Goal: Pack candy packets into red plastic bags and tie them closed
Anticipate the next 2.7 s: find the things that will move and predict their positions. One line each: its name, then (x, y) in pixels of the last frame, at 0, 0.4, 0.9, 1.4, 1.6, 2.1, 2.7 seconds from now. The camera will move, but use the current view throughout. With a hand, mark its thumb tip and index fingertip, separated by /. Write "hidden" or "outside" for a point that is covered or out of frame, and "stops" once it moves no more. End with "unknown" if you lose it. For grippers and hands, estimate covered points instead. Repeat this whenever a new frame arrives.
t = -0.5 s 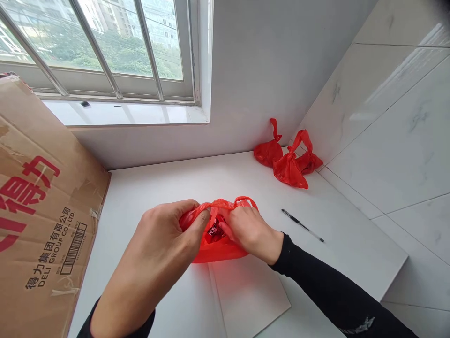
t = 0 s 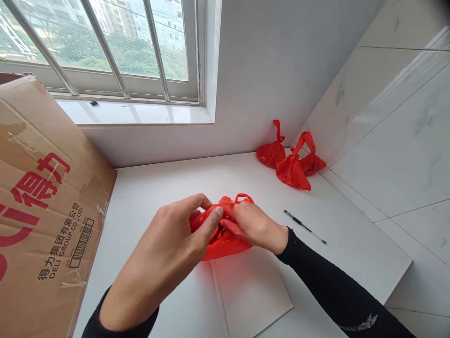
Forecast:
red plastic bag of candy: (222, 233) (224, 234) (228, 231) (228, 235) (232, 237) (233, 237) (232, 231)
left hand: (224, 212)/(206, 232) (227, 208)/(203, 235) (228, 210)/(217, 235) (226, 209)/(216, 234) (227, 211)/(218, 235) (227, 211)/(222, 236) (226, 208)/(222, 233)
right hand: (224, 220)/(225, 224) (229, 219)/(230, 225) (236, 219)/(234, 222) (240, 226)/(237, 230) (246, 235)/(245, 244) (252, 229)/(252, 236) (258, 217)/(248, 200)

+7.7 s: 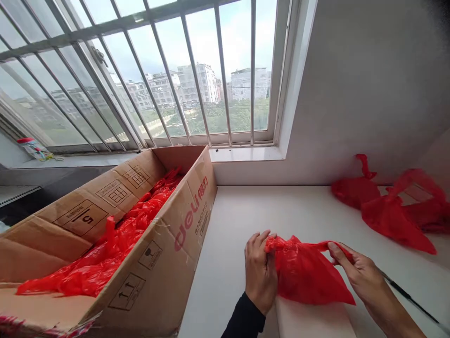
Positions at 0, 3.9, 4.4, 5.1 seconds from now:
red plastic bag of candy: (395, 221) (386, 197) (366, 229) (373, 325)
right hand: (328, 246)/(324, 255) (385, 187)/(402, 181) (373, 224)/(366, 222) (327, 297)/(322, 292)

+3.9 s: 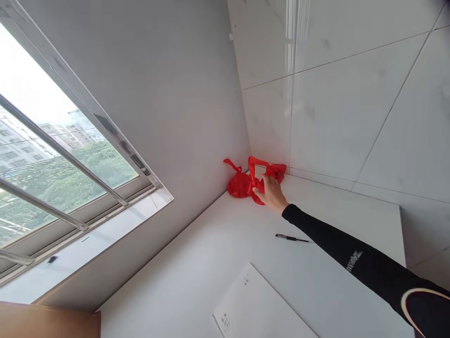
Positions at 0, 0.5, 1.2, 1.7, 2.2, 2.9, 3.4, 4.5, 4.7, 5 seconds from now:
red plastic bag of candy: (258, 191) (255, 263) outside outside outside outside outside outside outside outside
right hand: (253, 186)/(257, 176) (258, 244)/(254, 246) outside outside (275, 295)/(279, 301) outside outside outside (311, 330)/outside (326, 330)/outside

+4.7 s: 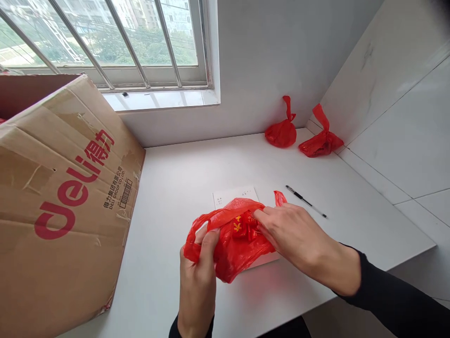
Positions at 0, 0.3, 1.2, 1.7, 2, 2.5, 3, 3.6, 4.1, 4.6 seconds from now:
red plastic bag of candy: (232, 238) (242, 242) (247, 241) (249, 241) (254, 241) (253, 245) (262, 242) (260, 222) (263, 228) (288, 222)
left hand: (221, 224)/(226, 241) (233, 226)/(233, 254) (235, 226)/(240, 256) (236, 224)/(241, 252) unknown
right hand: (273, 226)/(272, 237) (282, 234)/(278, 243) (283, 231)/(283, 239) (274, 224)/(289, 236) (288, 227)/(289, 231) (292, 242)/(289, 253) (307, 232)/(298, 239) (295, 218)/(286, 185) (325, 219)/(323, 218) (326, 209)/(320, 193)

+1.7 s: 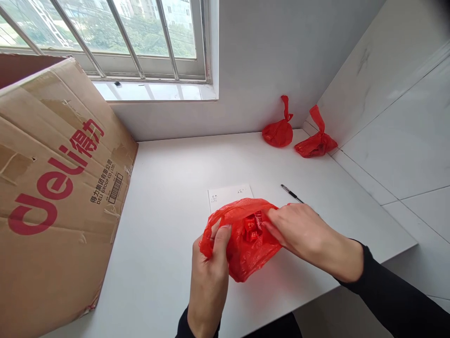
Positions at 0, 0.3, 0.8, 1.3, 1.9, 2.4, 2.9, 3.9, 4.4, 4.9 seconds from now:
red plastic bag of candy: (243, 238) (248, 239) (247, 243) (257, 240) (255, 220) (258, 225) (285, 218) (256, 241) (257, 238) (250, 233)
right hand: (269, 222)/(283, 234) (282, 225)/(284, 229) (286, 240)/(283, 251) (301, 230)/(292, 237) (290, 216)/(282, 183) (319, 217)/(317, 216) (323, 205)/(317, 190) (259, 203)/(240, 208) (248, 209)/(246, 212) (273, 200)/(272, 207)

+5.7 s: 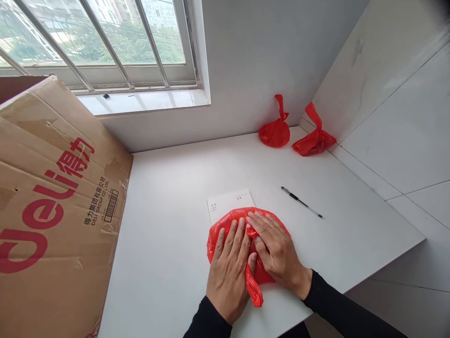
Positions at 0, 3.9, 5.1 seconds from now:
red plastic bag of candy: (274, 132) (225, 196) (246, 255)
left hand: (248, 253)/(253, 228) (198, 214)/(202, 206) (234, 244)/(237, 230)
right hand: (260, 238)/(246, 219) (255, 187)/(243, 184) (249, 241)/(248, 243)

